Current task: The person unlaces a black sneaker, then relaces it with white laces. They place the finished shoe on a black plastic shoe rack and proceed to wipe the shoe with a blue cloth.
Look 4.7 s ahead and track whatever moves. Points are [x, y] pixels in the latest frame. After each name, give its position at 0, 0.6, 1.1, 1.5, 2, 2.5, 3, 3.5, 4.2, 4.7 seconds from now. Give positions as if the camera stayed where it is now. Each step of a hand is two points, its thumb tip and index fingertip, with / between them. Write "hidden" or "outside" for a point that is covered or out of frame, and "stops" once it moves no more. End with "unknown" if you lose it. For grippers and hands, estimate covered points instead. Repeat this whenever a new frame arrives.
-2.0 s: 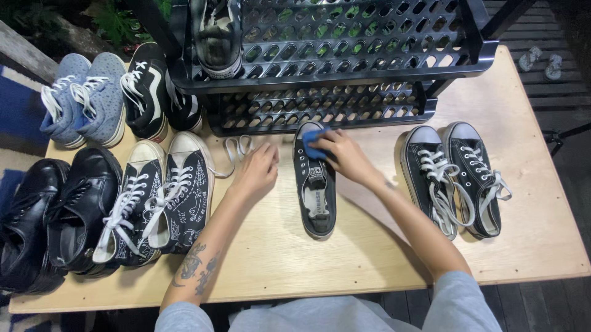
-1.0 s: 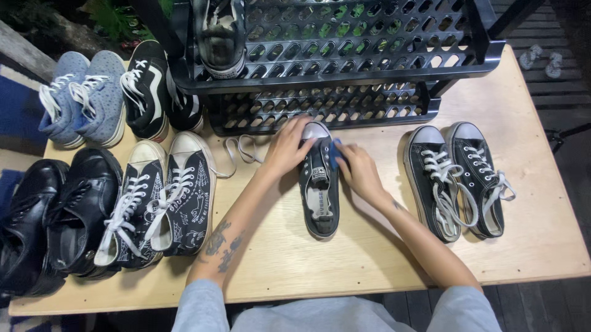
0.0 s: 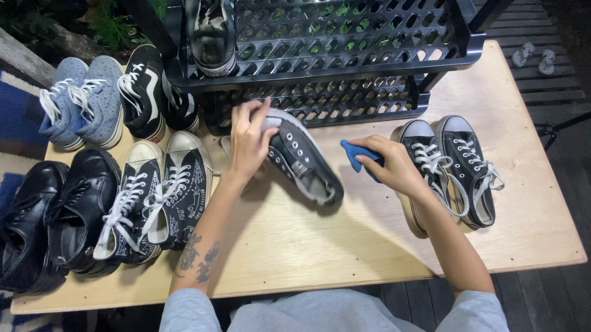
unlaced black low-top sneaker: [301, 160] [304, 157] [342, 166] [334, 163] [334, 156] [335, 149] [333, 149] [328, 142] [326, 138] [335, 132]
blue cloth: [360, 157] [325, 142] [315, 141] [384, 157] [354, 136] [384, 141] [384, 131] [329, 139] [338, 133] [318, 135]
left hand: [274, 131]/[268, 102] [270, 152]/[260, 131] [303, 163]/[295, 140] [300, 166]/[290, 146] [299, 160]/[285, 146] [295, 150]/[286, 132] [308, 176]/[282, 133] [305, 164]/[287, 145] [299, 155]/[283, 143] [303, 143]/[285, 131]
right hand: [358, 159]/[352, 141] [324, 156]/[314, 136] [326, 166]/[308, 141] [389, 167]/[379, 149] [357, 151]/[343, 131] [389, 137]/[388, 124] [391, 127]/[388, 112] [319, 165]/[315, 141] [331, 161]/[326, 135] [324, 154]/[308, 137]

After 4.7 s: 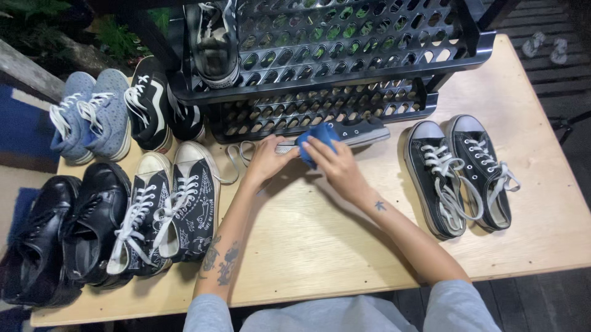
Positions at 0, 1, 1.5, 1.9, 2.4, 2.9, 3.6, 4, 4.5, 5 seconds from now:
unlaced black low-top sneaker: [335, 137] [322, 146] [314, 145] [316, 148] [315, 148] [322, 158] [316, 194] [316, 190] stops
blue cloth: [318, 142] [388, 126] [339, 126] [359, 126] [351, 128] [360, 125] [359, 217] [328, 144] [305, 138] [304, 137]
left hand: [303, 150]/[285, 137] [292, 161]/[278, 152] [293, 163]/[276, 152] [293, 168]/[275, 155] [294, 170]/[273, 155] [297, 187]/[280, 156] [282, 175]/[291, 136] [300, 168]/[283, 141] [314, 167]/[284, 133] [315, 163]/[282, 131]
right hand: [324, 161]/[307, 145] [394, 141]/[382, 121] [350, 144]/[333, 126] [371, 141]/[354, 124] [356, 147]/[341, 132] [370, 126]/[365, 119] [363, 215]/[357, 212] [334, 148]/[329, 134] [304, 145]/[299, 129] [299, 144]/[295, 134]

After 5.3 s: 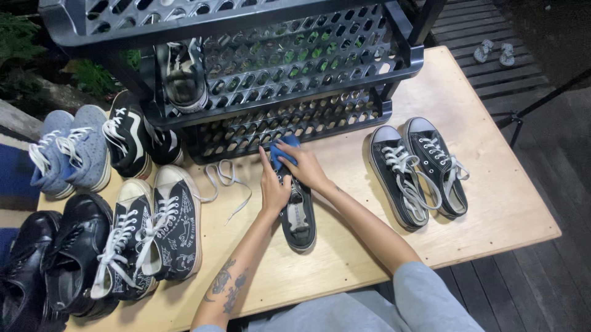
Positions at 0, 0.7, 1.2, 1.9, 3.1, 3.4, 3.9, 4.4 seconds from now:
blue cloth: [284, 150] [285, 147] [286, 146] [277, 172] [296, 136] [282, 172] [280, 153] [262, 160]
left hand: [284, 176]/[256, 147] [280, 176]/[262, 149] [295, 183]/[255, 160] [296, 192]/[252, 162] [271, 183]/[279, 180] [269, 188]/[279, 182] [270, 183]/[277, 186] [268, 163]/[263, 153]
right hand: [280, 158]/[278, 145] [284, 156]/[279, 142] [282, 147]/[284, 139] [277, 188]/[271, 178] [294, 156]/[281, 153] [296, 182]/[277, 180] [294, 157]/[280, 156] [275, 170]/[271, 156]

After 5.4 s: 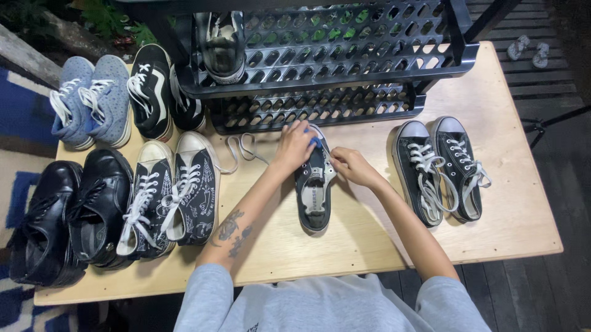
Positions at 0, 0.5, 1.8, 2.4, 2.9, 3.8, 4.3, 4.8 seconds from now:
blue cloth: [313, 140] [314, 156] [305, 129] [300, 201] [331, 127] [334, 181] [304, 133] [318, 136]
left hand: [313, 146]/[316, 137] [316, 165]/[320, 158] [308, 127]/[303, 118] [305, 196]/[300, 188] [305, 141]/[303, 125] [305, 151]/[294, 131] [311, 154]/[277, 130] [306, 153]/[284, 131]
right hand: [332, 161]/[332, 161] [330, 164]/[332, 163] [315, 156]/[321, 143] [312, 157]/[318, 146] [335, 133]/[329, 111] [352, 188]/[331, 173] [294, 148]/[295, 135] [320, 139]/[320, 130]

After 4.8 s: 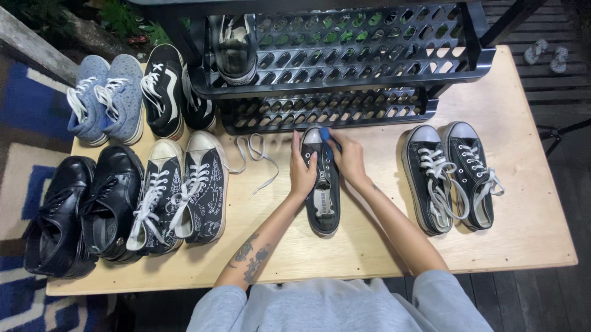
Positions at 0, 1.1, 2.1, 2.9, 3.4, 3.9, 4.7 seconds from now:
unlaced black low-top sneaker: [321, 182] [330, 188] [328, 164] [329, 154] [325, 147] [327, 150] [328, 152]
blue cloth: [328, 136] [352, 165] [321, 160] [320, 163] [367, 134] [351, 145] [333, 151]
left hand: [314, 153]/[293, 131] [321, 177]/[298, 153] [306, 198]/[287, 158] [307, 178]/[296, 153] [303, 170]/[290, 148] [306, 172]/[295, 146] [305, 178]/[294, 150]
right hand: [330, 140]/[330, 131] [349, 164]/[350, 151] [307, 181]/[300, 161] [311, 180]/[308, 162] [376, 146]/[369, 126] [340, 167]/[335, 148] [332, 172]/[321, 156]

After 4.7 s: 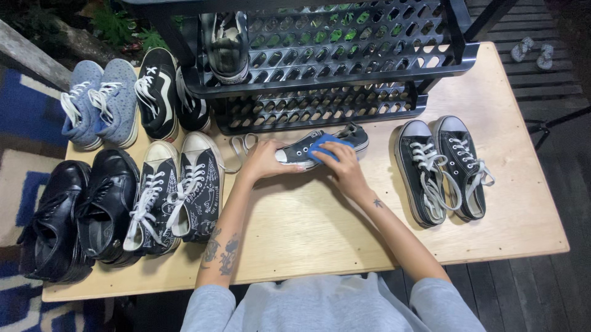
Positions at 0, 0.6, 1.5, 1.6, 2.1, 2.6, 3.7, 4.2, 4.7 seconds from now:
unlaced black low-top sneaker: [321, 148] [317, 153] [312, 165] [311, 165] [310, 174] [313, 180] stops
blue cloth: [326, 148] [348, 130] [357, 184] [356, 194] [343, 154] [316, 127] [346, 164] [305, 130] [321, 129]
left hand: [300, 174]/[289, 147] [302, 179]/[288, 148] [286, 163]/[266, 122] [282, 159]/[272, 130] [307, 149]/[290, 125] [305, 158]/[282, 123] [309, 156]/[286, 131] [289, 163]/[269, 141] [317, 135]/[320, 117]
right hand: [326, 168]/[314, 152] [356, 131]/[352, 121] [356, 183]/[354, 174] [356, 192]/[353, 183] [347, 155]/[345, 144] [314, 145]/[300, 135] [349, 165]/[343, 155] [305, 149]/[291, 141] [312, 169]/[331, 138]

